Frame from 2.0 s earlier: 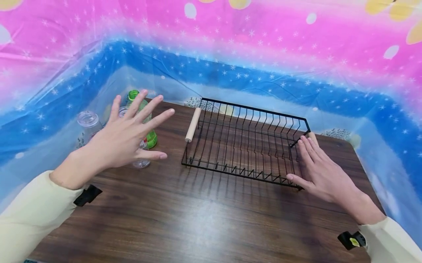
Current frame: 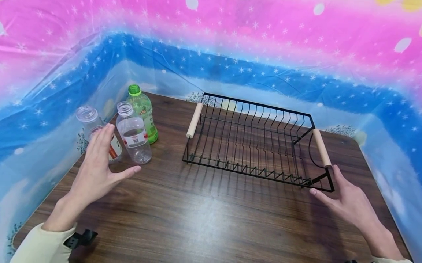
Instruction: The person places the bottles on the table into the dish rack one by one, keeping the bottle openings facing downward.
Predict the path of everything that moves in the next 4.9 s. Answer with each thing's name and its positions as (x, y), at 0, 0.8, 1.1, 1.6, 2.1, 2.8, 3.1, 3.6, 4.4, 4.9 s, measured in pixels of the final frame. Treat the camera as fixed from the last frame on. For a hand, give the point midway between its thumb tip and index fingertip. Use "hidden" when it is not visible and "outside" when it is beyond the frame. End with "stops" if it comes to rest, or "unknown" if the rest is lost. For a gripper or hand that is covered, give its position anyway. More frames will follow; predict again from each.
clear water bottle with red and white label: (134, 136) (134, 136) (134, 136) (132, 134) (133, 134) (131, 133) (132, 130) (132, 121) (149, 105) (160, 106)
left hand: (128, 148) (130, 146) (133, 146) (136, 141) (137, 142) (137, 140) (139, 137) (141, 132) (154, 119) (163, 119)

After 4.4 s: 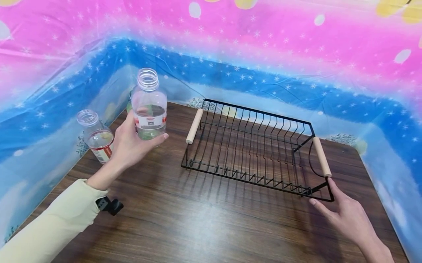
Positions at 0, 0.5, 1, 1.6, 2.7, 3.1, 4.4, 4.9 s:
clear water bottle with red and white label: (150, 112) (161, 112) (178, 117) (196, 121) (220, 131) (223, 133) (234, 137) (235, 138)
left hand: (155, 124) (164, 124) (174, 125) (187, 128) (202, 134) (204, 136) (214, 135) (215, 135)
right hand: (311, 184) (315, 175) (304, 162) (297, 154) (276, 140) (270, 139) (243, 142) (245, 142)

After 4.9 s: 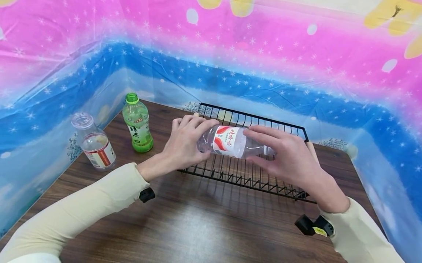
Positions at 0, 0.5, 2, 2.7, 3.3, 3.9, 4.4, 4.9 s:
clear water bottle with red and white label: (231, 142) (232, 141) (236, 119) (237, 122) (233, 125) (232, 125) (230, 123) (223, 119)
left hand: (211, 138) (211, 137) (188, 117) (206, 116) (213, 115) (213, 115) (212, 114) (208, 110)
right hand: (241, 146) (244, 147) (264, 140) (261, 143) (256, 145) (252, 148) (264, 146) (292, 153)

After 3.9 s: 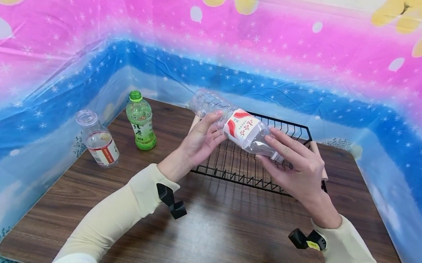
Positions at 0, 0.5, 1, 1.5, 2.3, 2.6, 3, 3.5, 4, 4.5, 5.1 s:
clear water bottle with red and white label: (235, 124) (233, 122) (226, 117) (219, 111) (213, 104) (212, 103) (212, 103) (214, 106) (212, 108) (213, 110) (215, 112)
left hand: (216, 114) (216, 112) (211, 108) (205, 101) (204, 94) (204, 92) (207, 93) (211, 96) (210, 97) (211, 99) (214, 100)
right hand: (255, 147) (267, 145) (296, 152) (311, 169) (315, 184) (312, 186) stops

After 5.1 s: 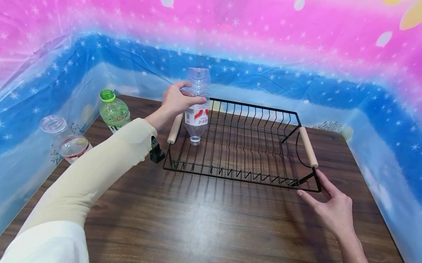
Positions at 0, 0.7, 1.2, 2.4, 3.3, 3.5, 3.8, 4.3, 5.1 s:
left hand: (195, 94) (199, 96) (201, 96) (203, 100) (198, 91) (195, 89) (194, 85) (192, 81) (182, 87)

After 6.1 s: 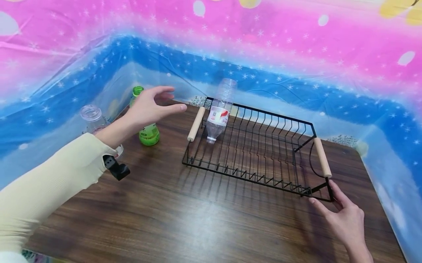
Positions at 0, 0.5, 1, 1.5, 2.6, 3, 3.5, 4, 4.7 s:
wide-mouth clear bottle with red and cream label: (99, 127) (99, 127) (99, 127) (99, 127) (99, 127) (102, 136) (102, 136) (103, 135) (105, 132)
left hand: (178, 99) (158, 106) (145, 123) (128, 146) (101, 136) (107, 139) (110, 140) stops

